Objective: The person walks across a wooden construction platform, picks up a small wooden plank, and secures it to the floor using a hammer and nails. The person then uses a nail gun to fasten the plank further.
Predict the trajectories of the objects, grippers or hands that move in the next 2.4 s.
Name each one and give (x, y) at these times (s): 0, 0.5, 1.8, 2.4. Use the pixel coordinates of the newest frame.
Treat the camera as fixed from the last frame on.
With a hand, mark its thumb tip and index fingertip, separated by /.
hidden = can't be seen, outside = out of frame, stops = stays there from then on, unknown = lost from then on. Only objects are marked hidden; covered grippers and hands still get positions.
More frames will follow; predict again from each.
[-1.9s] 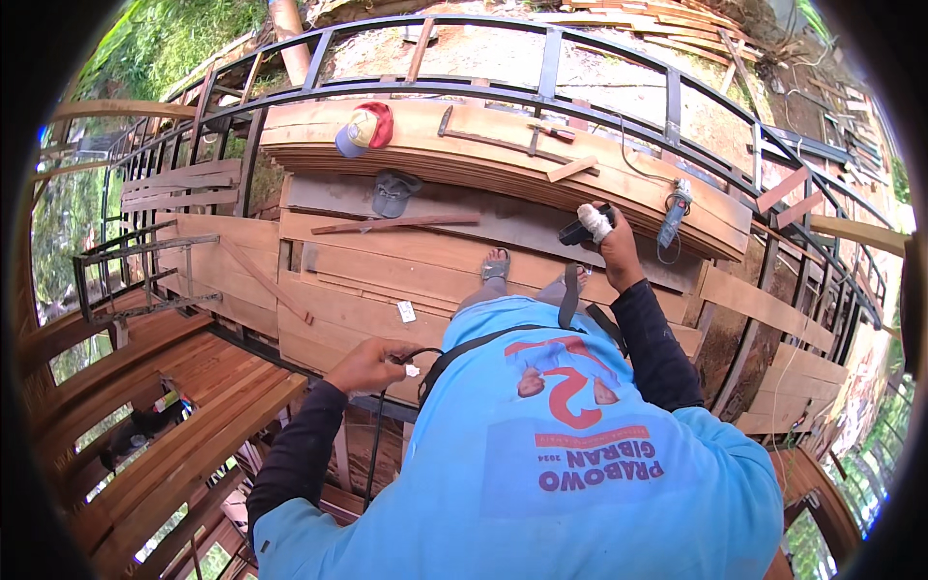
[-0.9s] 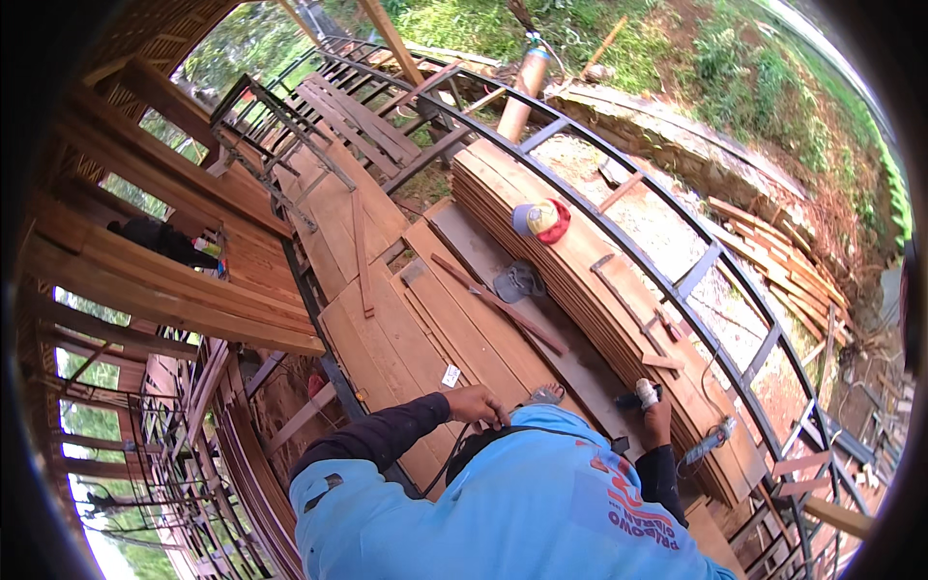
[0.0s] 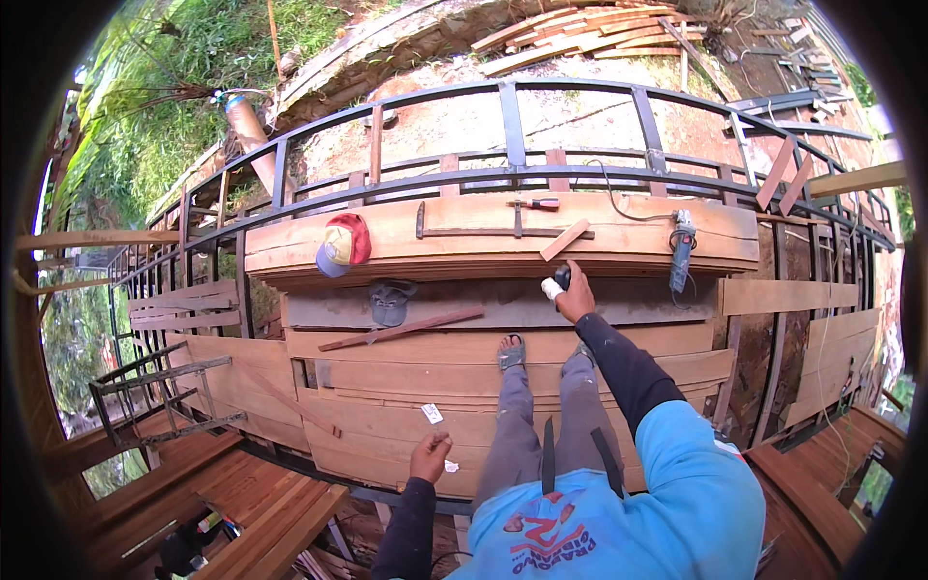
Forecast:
black phone-like device: (563, 275) (540, 230) (549, 187) (549, 187)
left hand: (449, 439)/(448, 435) (475, 497)/(474, 496) (487, 460)/(488, 458) (434, 524)/(436, 522)
right hand: (545, 282)/(570, 261) (540, 237)/(541, 220) (579, 262)/(573, 261) (439, 416)/(441, 404)

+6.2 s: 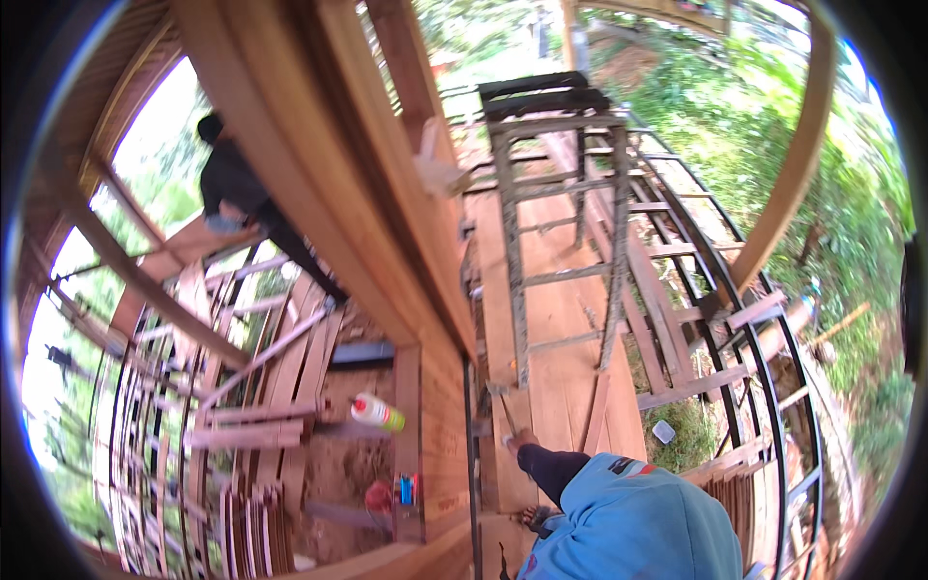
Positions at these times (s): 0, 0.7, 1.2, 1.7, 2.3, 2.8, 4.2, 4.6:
hatchet-style hammer with wooden handle: (506, 415) (567, 465) (551, 462) (580, 510) (580, 531) (572, 533) (574, 535) (555, 514)
left hand: outside (369, 524)/(331, 504) (385, 545)/(343, 527) outside/(354, 567) outside outside outside unknown
right hand: (503, 438)/(515, 438) (563, 487)/(572, 484) (549, 482)/(555, 481) (574, 528)/(580, 524) (577, 548)/(583, 541) (565, 551)/(572, 544) (564, 548)/(572, 543) (559, 528)/(567, 523)

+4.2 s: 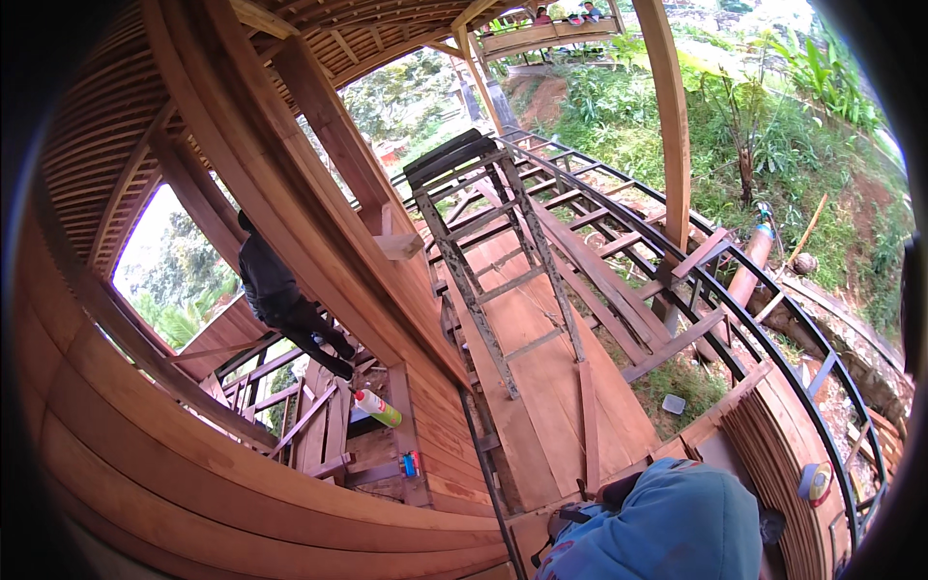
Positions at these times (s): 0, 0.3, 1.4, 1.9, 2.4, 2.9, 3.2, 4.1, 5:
hatchet-style hammer with wooden handle: (589, 493) (564, 479) hidden hidden outside hidden hidden hidden hidden
left hand: (285, 504)/(261, 490) outside outside outside outside unknown
right hand: (582, 506)/(592, 503) (571, 489)/(581, 485) (544, 525)/(541, 513) outside outside outside unknown

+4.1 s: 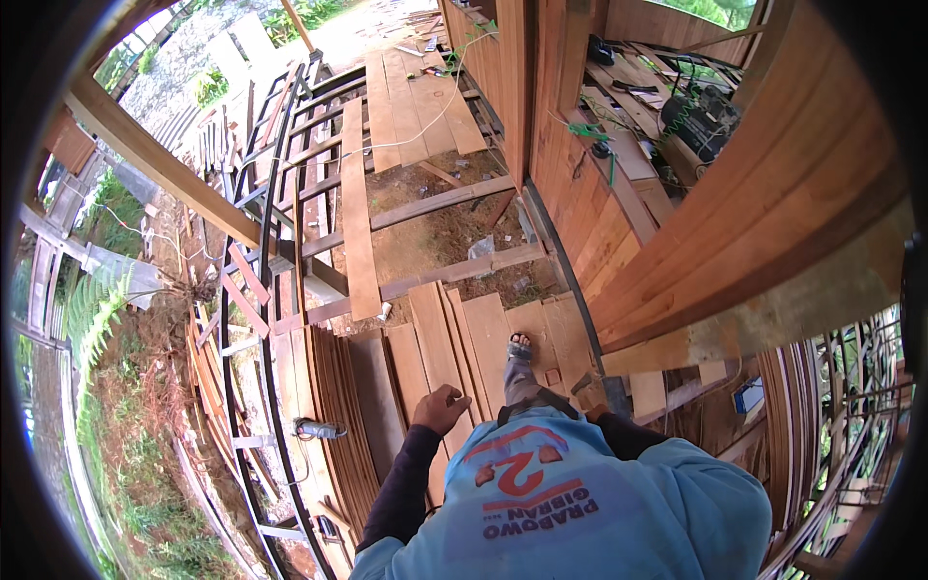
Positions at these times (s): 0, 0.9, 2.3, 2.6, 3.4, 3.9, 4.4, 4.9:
hatchet-style hammer with wooden handle: (586, 394) (561, 309) hidden (484, 127) (446, 98) (411, 97) (439, 112) (431, 129)
left hand: (470, 403)/(457, 400) (432, 353)/(426, 359) (370, 176)/(369, 184) (368, 152)/(368, 158) (358, 118)/(358, 126) (393, 151)/(397, 159) (399, 154)/(403, 163) (443, 196)/(451, 200)
right hand: (581, 417)/(590, 415) (560, 311)/(560, 321) (485, 180)/(494, 183) (475, 132)/(485, 139) (447, 99)/(453, 98) (415, 95)/(425, 95) (442, 113)/(448, 114) (440, 124)/(443, 121)

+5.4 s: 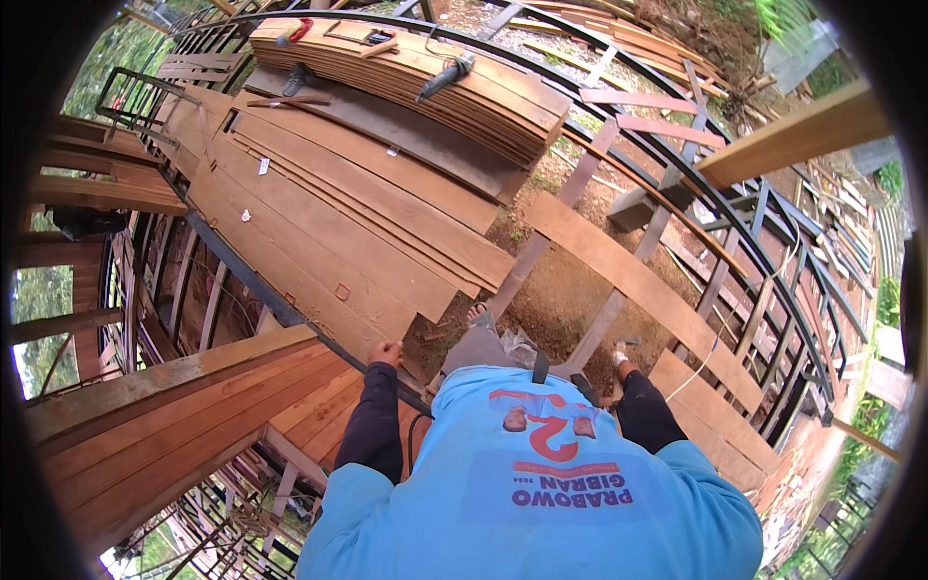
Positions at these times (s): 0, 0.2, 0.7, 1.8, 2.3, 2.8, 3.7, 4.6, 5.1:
small wooden plank: (380, 48) (380, 48) (380, 48) (380, 48) (376, 55) (374, 59) (381, 92) (470, 133) (569, 193)
hatchet-style hammer with wooden handle: (621, 349) (573, 282) (529, 257) (422, 219) (380, 212) (376, 207) (401, 192) (386, 295) hidden
left hand: (406, 342)/(405, 347) (359, 332)/(358, 338) (378, 252)/(375, 257) (369, 92)/(368, 87) (370, 89)/(373, 81) (375, 91)/(375, 87) (373, 115)/(380, 112) (460, 141)/(469, 131) (552, 191)/(558, 181)
right hand: (613, 361)/(622, 366) (567, 303)/(567, 315) (518, 256)/(528, 268) (407, 220)/(399, 233) (360, 210)/(367, 232) (353, 209)/(357, 218) (377, 186)/(380, 207) (385, 284)/(370, 284) (432, 292)/(423, 298)

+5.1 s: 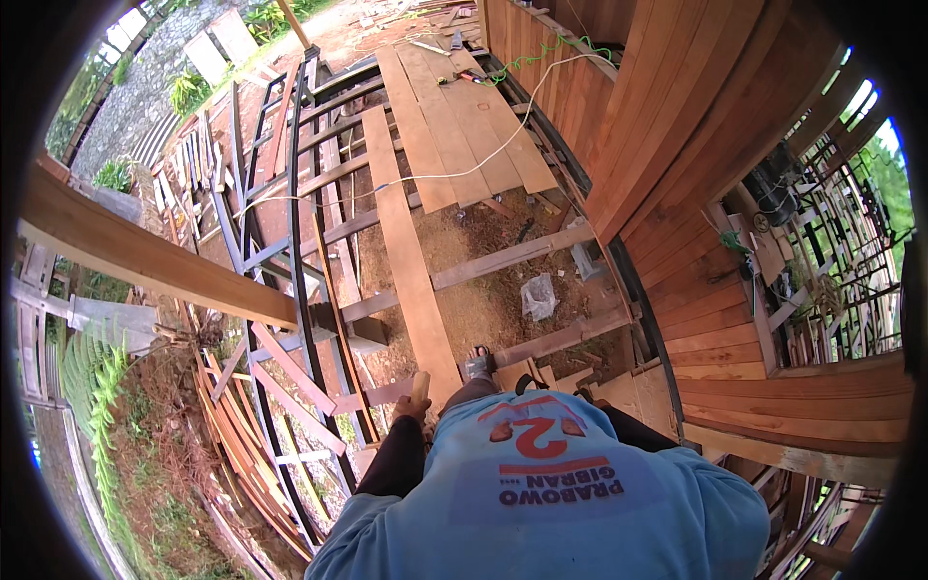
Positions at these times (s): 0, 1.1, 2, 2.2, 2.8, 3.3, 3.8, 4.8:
small wooden plank: (419, 390) (387, 212) (353, 84) (374, 72) (369, 59) (364, 38) (393, 12) outside
hatchet-style hammer with wooden handle: hidden (532, 192) (478, 114) (472, 94) (457, 46) (448, 48) (441, 35) (445, 27)
left hand: (426, 401)/(413, 405) (385, 223)/(376, 232) (361, 93)/(360, 100) (368, 81)/(363, 89) (375, 66)/(368, 73) (362, 45)/(358, 48) (391, 18)/(388, 20) outside/(447, 0)
right hand: (575, 399)/(583, 400) (518, 193)/(526, 205) (469, 121)/(481, 129) (467, 114)/(474, 119) (452, 50)/(457, 54) (438, 47)/(442, 55) (433, 34)/(434, 40) (440, 24)/(436, 29)

